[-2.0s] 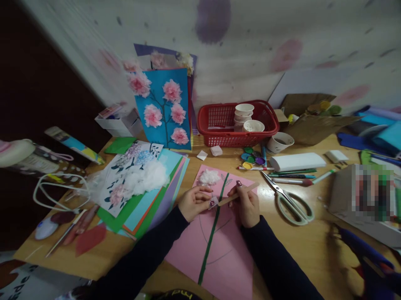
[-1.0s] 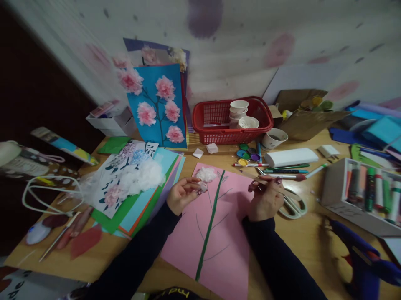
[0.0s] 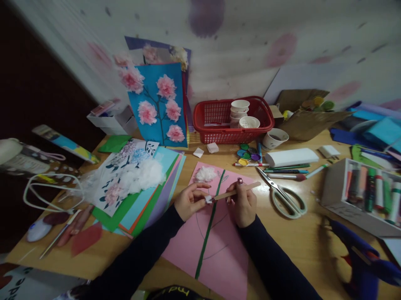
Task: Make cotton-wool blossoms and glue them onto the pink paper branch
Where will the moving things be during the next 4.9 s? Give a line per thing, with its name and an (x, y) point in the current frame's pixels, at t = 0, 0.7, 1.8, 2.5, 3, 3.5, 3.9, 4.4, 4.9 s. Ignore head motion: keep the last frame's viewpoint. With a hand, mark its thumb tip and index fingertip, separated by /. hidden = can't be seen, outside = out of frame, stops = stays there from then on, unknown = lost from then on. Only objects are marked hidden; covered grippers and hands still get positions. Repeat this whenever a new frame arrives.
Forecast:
wooden pencil-like stick: (237, 191) (243, 188) (243, 182) (235, 182) (233, 181) (238, 181) (236, 184) (239, 181) (234, 183)
small white fluffy petal: (209, 199) (206, 195) (215, 179) (213, 179) hidden hidden hidden hidden hidden
left hand: (212, 202)/(210, 188) (208, 198)/(202, 181) (212, 178)/(210, 161) (209, 177)/(215, 165) (197, 189)/(198, 173) (192, 207)/(194, 190) (196, 216)/(196, 194) (206, 238)/(200, 204) (207, 238)/(201, 205)
right hand: (240, 180)/(229, 191) (251, 176)/(236, 186) (244, 175)/(231, 181) (233, 176)/(226, 182) (233, 177)/(225, 181) (237, 175)/(227, 180) (243, 173)/(231, 182) (243, 173)/(233, 180) (233, 177)/(224, 183)

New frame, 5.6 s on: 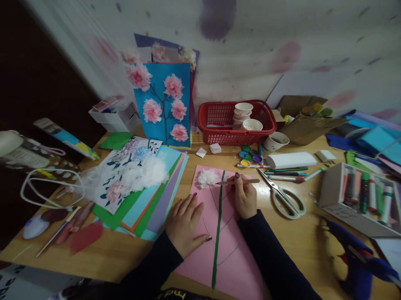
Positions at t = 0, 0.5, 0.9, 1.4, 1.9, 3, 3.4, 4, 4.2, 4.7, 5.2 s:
wooden pencil-like stick: (237, 182) (239, 180) (235, 181) (233, 179) (232, 179) (249, 183) (248, 184) (249, 184) (250, 185) (241, 188) (235, 193)
small white fluffy petal: hidden hidden hidden hidden hidden hidden hidden hidden (153, 161) (205, 200) (207, 201)
left hand: (211, 237)/(204, 204) (211, 237)/(204, 204) (211, 237)/(204, 204) (210, 237)/(204, 204) (211, 237)/(204, 204) (186, 206)/(191, 200) (144, 173)/(148, 167) (146, 162)/(136, 142) (153, 160)/(139, 146) (205, 199)/(197, 182) (207, 202)/(198, 184)
right hand: (237, 174)/(229, 183) (238, 173)/(229, 181) (235, 174)/(227, 181) (233, 173)/(226, 181) (231, 174)/(225, 181) (254, 174)/(241, 181) (253, 173)/(242, 181) (254, 173)/(242, 181) (255, 174)/(243, 182) (245, 179)/(233, 187) (236, 184)/(225, 192)

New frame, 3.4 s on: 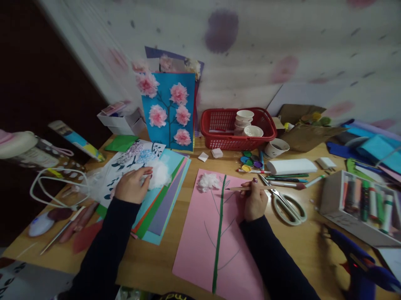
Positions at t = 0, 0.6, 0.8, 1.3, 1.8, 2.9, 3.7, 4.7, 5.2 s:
wooden pencil-like stick: (249, 188) (250, 188) (251, 189) (242, 192) (236, 197) (237, 197) (232, 201) stops
small white fluffy petal: hidden hidden (157, 163) (207, 203) (208, 204) (205, 201) (210, 214) (211, 209) (213, 208)
left hand: (148, 175)/(152, 169) (150, 164)/(142, 145) (157, 163)/(144, 148) (207, 202)/(199, 185) (208, 205)/(200, 187) (204, 200)/(196, 185) (211, 213)/(207, 191) (214, 215)/(206, 191) (211, 207)/(205, 192)
right hand: (254, 178)/(243, 185) (255, 178)/(243, 185) (256, 179)/(244, 186) (246, 183)/(234, 191) (237, 188)/(226, 195) (241, 187)/(230, 196) (232, 188)/(224, 202) (236, 187)/(226, 198) (236, 187)/(226, 199)

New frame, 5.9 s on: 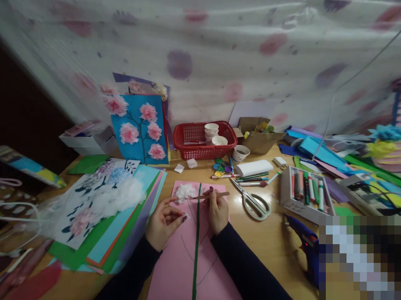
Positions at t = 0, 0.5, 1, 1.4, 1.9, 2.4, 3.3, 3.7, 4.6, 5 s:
left hand: (185, 216)/(175, 200) (187, 197)/(185, 179) (187, 194)/(190, 174) (187, 194)/(192, 174) (187, 194)/(193, 176) (178, 219)/(177, 185) (178, 218)/(177, 188) stops
right hand: (212, 189)/(203, 196) (211, 189)/(203, 194) (208, 191)/(199, 197) (207, 190)/(197, 195) (206, 190)/(198, 196) (204, 187)/(197, 194) (216, 181)/(207, 192) (214, 181)/(206, 191) (216, 183)/(207, 192) (209, 183)/(202, 191)

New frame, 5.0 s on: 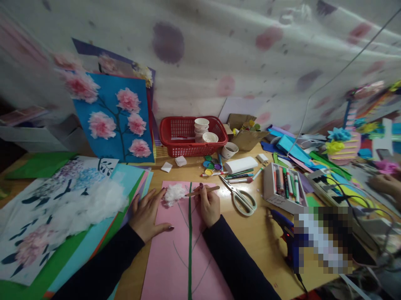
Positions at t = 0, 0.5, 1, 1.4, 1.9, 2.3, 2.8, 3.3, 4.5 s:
wooden pencil-like stick: (202, 192) (201, 192) (200, 192) (200, 191) (207, 191) (205, 190) (210, 189) (211, 191) (205, 198)
left hand: (168, 221)/(166, 191) (168, 223)/(165, 191) (168, 222)/(166, 191) (168, 223)/(166, 189) (170, 223)/(165, 190) (164, 220)/(166, 197) (87, 183)/(89, 178) (121, 176)/(123, 178) (182, 209)/(185, 210)
right hand: (202, 184)/(194, 192) (201, 186)/(193, 193) (199, 187)/(192, 193) (198, 187)/(191, 194) (210, 183)/(200, 191) (205, 183)/(197, 194) (212, 181)/(202, 188) (214, 181)/(205, 189) (207, 187)/(198, 198)

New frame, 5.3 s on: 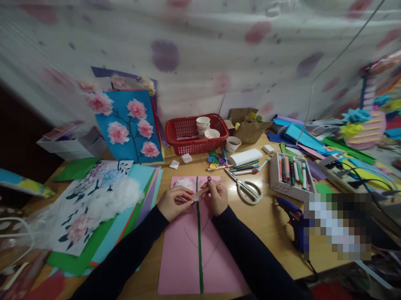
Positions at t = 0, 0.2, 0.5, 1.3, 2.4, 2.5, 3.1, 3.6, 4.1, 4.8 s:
small white fluffy petal: (195, 197) (196, 197) (195, 197) (192, 198) (192, 196) (191, 195) (181, 191) (192, 189) hidden hidden
left hand: (192, 201)/(193, 202) (193, 201)/(194, 203) (191, 200)/(192, 200) (191, 202)/(190, 189) (193, 199)/(190, 187) (191, 196)/(189, 186) (181, 191)/(176, 178) (188, 192)/(188, 180) (188, 188)/(191, 179) (188, 188)/(191, 179)

